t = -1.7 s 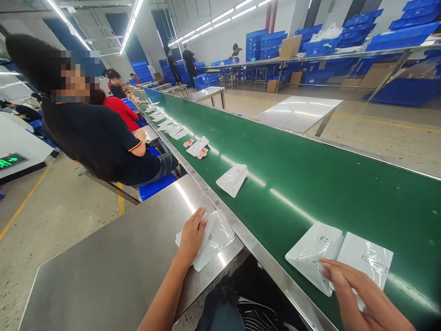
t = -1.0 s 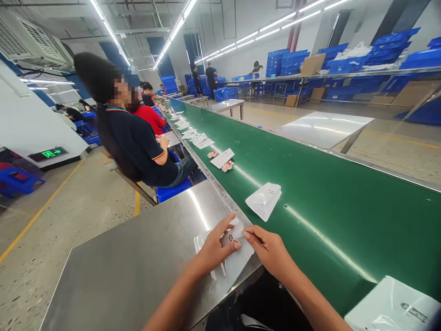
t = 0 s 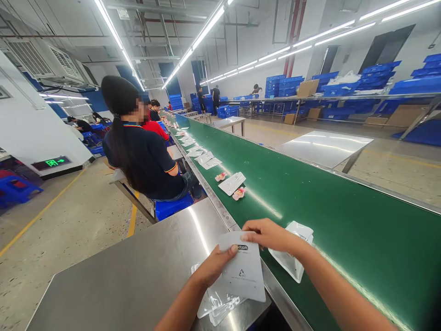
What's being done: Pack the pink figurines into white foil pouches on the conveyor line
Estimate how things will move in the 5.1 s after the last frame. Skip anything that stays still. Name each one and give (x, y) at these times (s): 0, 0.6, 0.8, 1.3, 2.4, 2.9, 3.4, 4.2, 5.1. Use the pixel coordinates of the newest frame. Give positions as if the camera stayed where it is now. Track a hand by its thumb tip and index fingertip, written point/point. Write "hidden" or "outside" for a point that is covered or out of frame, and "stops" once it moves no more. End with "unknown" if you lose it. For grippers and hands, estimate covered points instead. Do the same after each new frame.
white foil pouch: (243, 267) (236, 241) (238, 243) (255, 258) (353, 289) stops
pink figurine: (239, 193) (243, 200) (238, 210) hidden hidden hidden hidden hidden hidden
pink figurine: (220, 177) (220, 177) (220, 177) (220, 177) (220, 177) (220, 177) (248, 216) hidden hidden
white foil pouch: hidden (232, 287) (232, 287) (232, 287) (231, 275) (239, 276) (236, 257) (259, 267) (318, 233)
white foil pouch: hidden hidden hidden hidden (238, 189) (238, 189) (238, 189) (238, 189) (261, 207)
left hand: (236, 248)/(243, 245) (239, 245)/(238, 245) (243, 247)/(238, 245) (262, 262)/(257, 251) (223, 253)/(226, 249) (237, 265)/(242, 261) (240, 259)/(240, 257) (269, 270)/(264, 260) (256, 217)/(258, 216)
right hand: (245, 230)/(246, 236) (245, 192)/(247, 198) (243, 196)/(245, 204) (254, 253)/(255, 264) (287, 232)/(284, 226) (238, 243)/(239, 247) (250, 205)/(252, 212) (261, 263)/(255, 263) (315, 212)/(315, 207)

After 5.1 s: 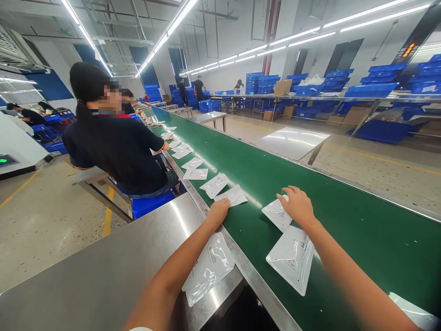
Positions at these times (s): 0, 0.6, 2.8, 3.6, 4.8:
white foil pouch: (278, 213) (293, 222) hidden hidden hidden
white foil pouch: (233, 196) (221, 210) (183, 196) stops
white foil pouch: hidden hidden (200, 178) (195, 202) hidden
white foil pouch: hidden hidden (168, 165) (168, 165) (173, 190)
left hand: (230, 206)/(232, 205) (215, 211)/(219, 198) (178, 196)/(179, 193) (182, 193)/(185, 190) (177, 193)/(184, 189)
right hand: (277, 196)/(278, 192) (233, 203)/(230, 209) (199, 184)/(202, 185) (189, 184)/(194, 189) (182, 185)/(185, 190)

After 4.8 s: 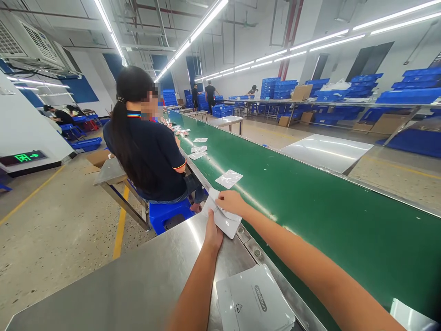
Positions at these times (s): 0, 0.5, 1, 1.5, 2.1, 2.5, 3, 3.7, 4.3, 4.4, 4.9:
white foil pouch: (223, 215) (223, 220) (223, 216) (228, 217) (227, 217) (236, 215) (231, 285) (238, 293) stops
white foil pouch: (229, 178) (229, 178) (239, 181) (236, 214) hidden hidden hidden hidden hidden hidden hidden
white foil pouch: hidden hidden hidden hidden (213, 169) (213, 169) (213, 169) (213, 169) (226, 179) (231, 180) (280, 224)
left hand: (211, 208)/(219, 203) (216, 208)/(218, 205) (213, 208)/(218, 206) (212, 208)/(221, 204) (218, 209)/(223, 206) (241, 216)/(239, 211) (255, 284)/(255, 278) (253, 256)/(252, 237) (231, 187)/(223, 181) (235, 191)/(228, 185) (271, 225)/(268, 213)
right hand: (218, 200)/(221, 205) (221, 199)/(220, 200) (233, 195)/(236, 192) (220, 206)/(220, 212) (233, 206)/(235, 206) (255, 214)/(252, 219) (273, 278)/(279, 284) (286, 287)/(283, 279) stops

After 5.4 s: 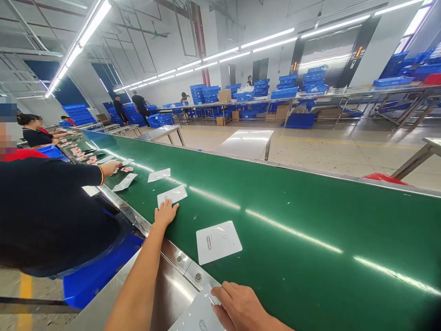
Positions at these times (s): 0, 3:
white foil pouch: (172, 195) (216, 309)
left hand: (177, 206)/(172, 202) (202, 301)/(191, 285)
right hand: (217, 308)/(213, 298) (321, 296)/(308, 293)

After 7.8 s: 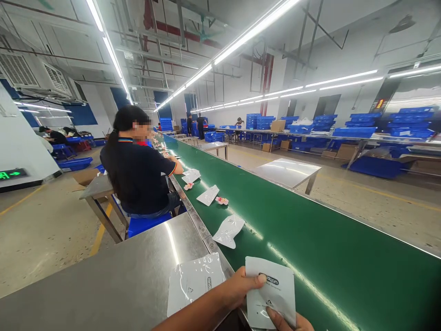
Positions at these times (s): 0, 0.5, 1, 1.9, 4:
white foil pouch: (270, 292) (266, 295) (264, 290) (273, 302) hidden
pink figurine: (222, 200) (222, 200) (222, 200) (235, 217) hidden
left hand: (265, 279)/(274, 277) (262, 273)/(270, 273) (256, 261)/(263, 264) (264, 278)/(274, 279) unknown

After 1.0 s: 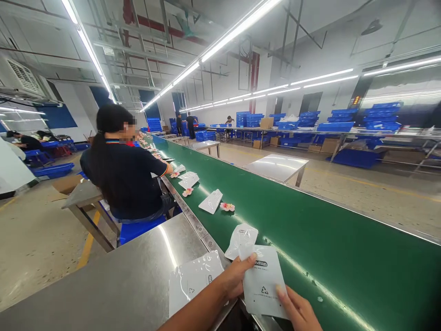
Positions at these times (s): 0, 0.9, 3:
white foil pouch: (264, 280) (272, 291) outside
left hand: (254, 254)/(261, 255) (263, 269)/(272, 269) unknown

